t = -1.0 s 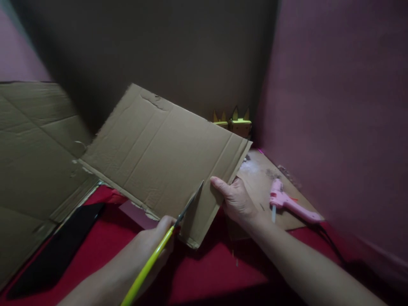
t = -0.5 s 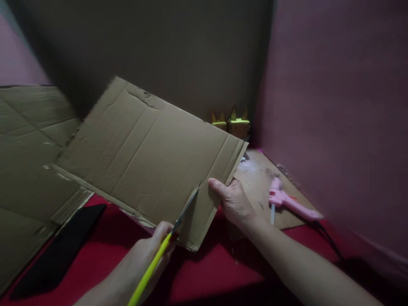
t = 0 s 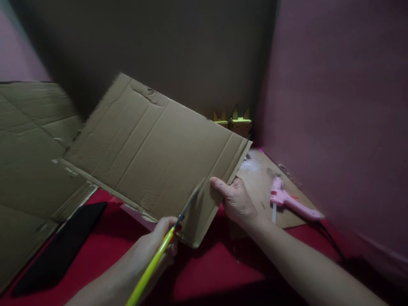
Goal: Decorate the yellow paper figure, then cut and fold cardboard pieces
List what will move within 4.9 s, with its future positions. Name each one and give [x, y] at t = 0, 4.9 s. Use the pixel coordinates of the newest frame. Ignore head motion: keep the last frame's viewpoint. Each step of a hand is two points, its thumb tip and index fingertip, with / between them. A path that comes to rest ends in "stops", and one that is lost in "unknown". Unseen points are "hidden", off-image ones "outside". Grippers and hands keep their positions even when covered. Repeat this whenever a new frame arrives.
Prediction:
large cardboard sheet: [159, 156] [239, 167]
right hand: [212, 179]/[209, 168] [220, 194]/[222, 200]

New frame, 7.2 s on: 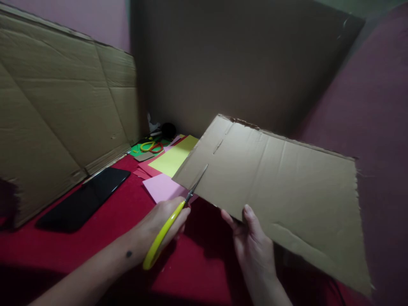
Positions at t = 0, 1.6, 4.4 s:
large cardboard sheet: [277, 184] [285, 194] [102, 91]
left hand: [191, 209]/[183, 221] [195, 205]/[184, 213] [138, 153]/[120, 172]
right hand: [244, 206]/[244, 209] [237, 209]/[233, 212] [220, 170]/[217, 169]

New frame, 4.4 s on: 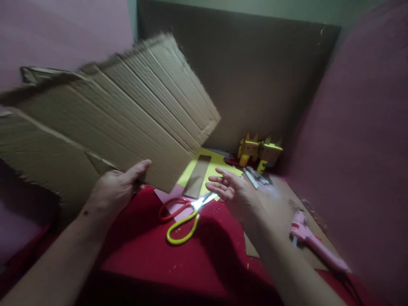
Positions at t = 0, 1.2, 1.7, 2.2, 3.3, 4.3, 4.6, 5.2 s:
large cardboard sheet: [121, 119] [139, 142] stops
narrow cardboard strip: [198, 176] [201, 162] [226, 181] [221, 197] [272, 194] [237, 203] [233, 217] [232, 222]
left hand: [150, 164]/[137, 180] [183, 164]/[179, 168] [222, 176]/[219, 179] [193, 154]/[192, 155] [189, 215]/[187, 206] [203, 173]/[196, 170] unknown
right hand: [219, 173]/[217, 173] [203, 187]/[210, 165] [231, 203]/[227, 191] unknown

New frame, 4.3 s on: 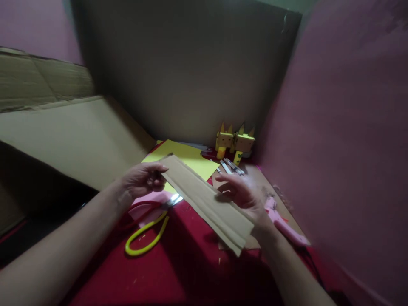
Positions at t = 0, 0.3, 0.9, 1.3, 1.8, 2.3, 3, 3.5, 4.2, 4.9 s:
narrow cardboard strip: [204, 200] [199, 216] [202, 220] [203, 222] [203, 223] [203, 222] [204, 222] [203, 210] [224, 195] [206, 206]
right hand: [221, 207]/[224, 176] [210, 242]/[194, 232] [207, 235]/[193, 225] [213, 248]/[204, 239] [214, 254]/[201, 245] [215, 253]/[203, 246] [217, 261]/[203, 241] [207, 245]/[203, 244] [231, 206]/[231, 198] [229, 173]/[224, 164]

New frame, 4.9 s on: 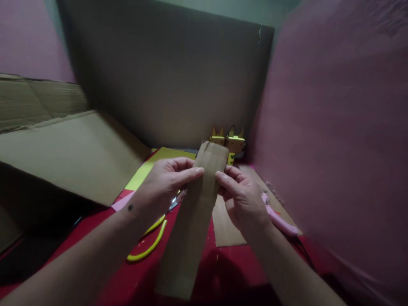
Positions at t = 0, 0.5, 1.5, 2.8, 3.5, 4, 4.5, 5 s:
narrow cardboard strip: [198, 204] [196, 219] [193, 185] [199, 222] [201, 208] stops
left hand: [210, 170]/[206, 176] [200, 187]/[199, 189] unknown
right hand: [216, 172]/[212, 165] [206, 188]/[204, 184] [208, 191]/[199, 185] [206, 263]/[201, 247] [202, 232]/[202, 242] [209, 233]/[198, 213] [207, 234]/[198, 217] [202, 245]/[195, 227]

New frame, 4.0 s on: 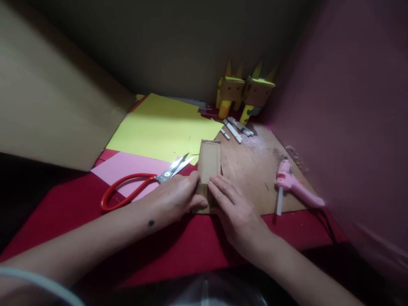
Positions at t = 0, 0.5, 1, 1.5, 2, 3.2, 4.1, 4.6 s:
narrow cardboard strip: [208, 175] [210, 174] [211, 173] [209, 170] [209, 175] [207, 174] [205, 165] [203, 155]
left hand: [205, 198]/[199, 193] [200, 199]/[201, 194] [203, 201]/[202, 205] [199, 208]/[209, 198] [189, 192]/[198, 192] [190, 194]/[197, 192] [207, 177]/[207, 158] [201, 182]/[206, 166]
right hand: [222, 204]/[209, 183] [218, 205]/[207, 186] [215, 218]/[205, 199] [211, 225]/[202, 205] [219, 219]/[203, 206] [205, 211]/[197, 195] [209, 219]/[207, 200] [211, 184]/[218, 181]

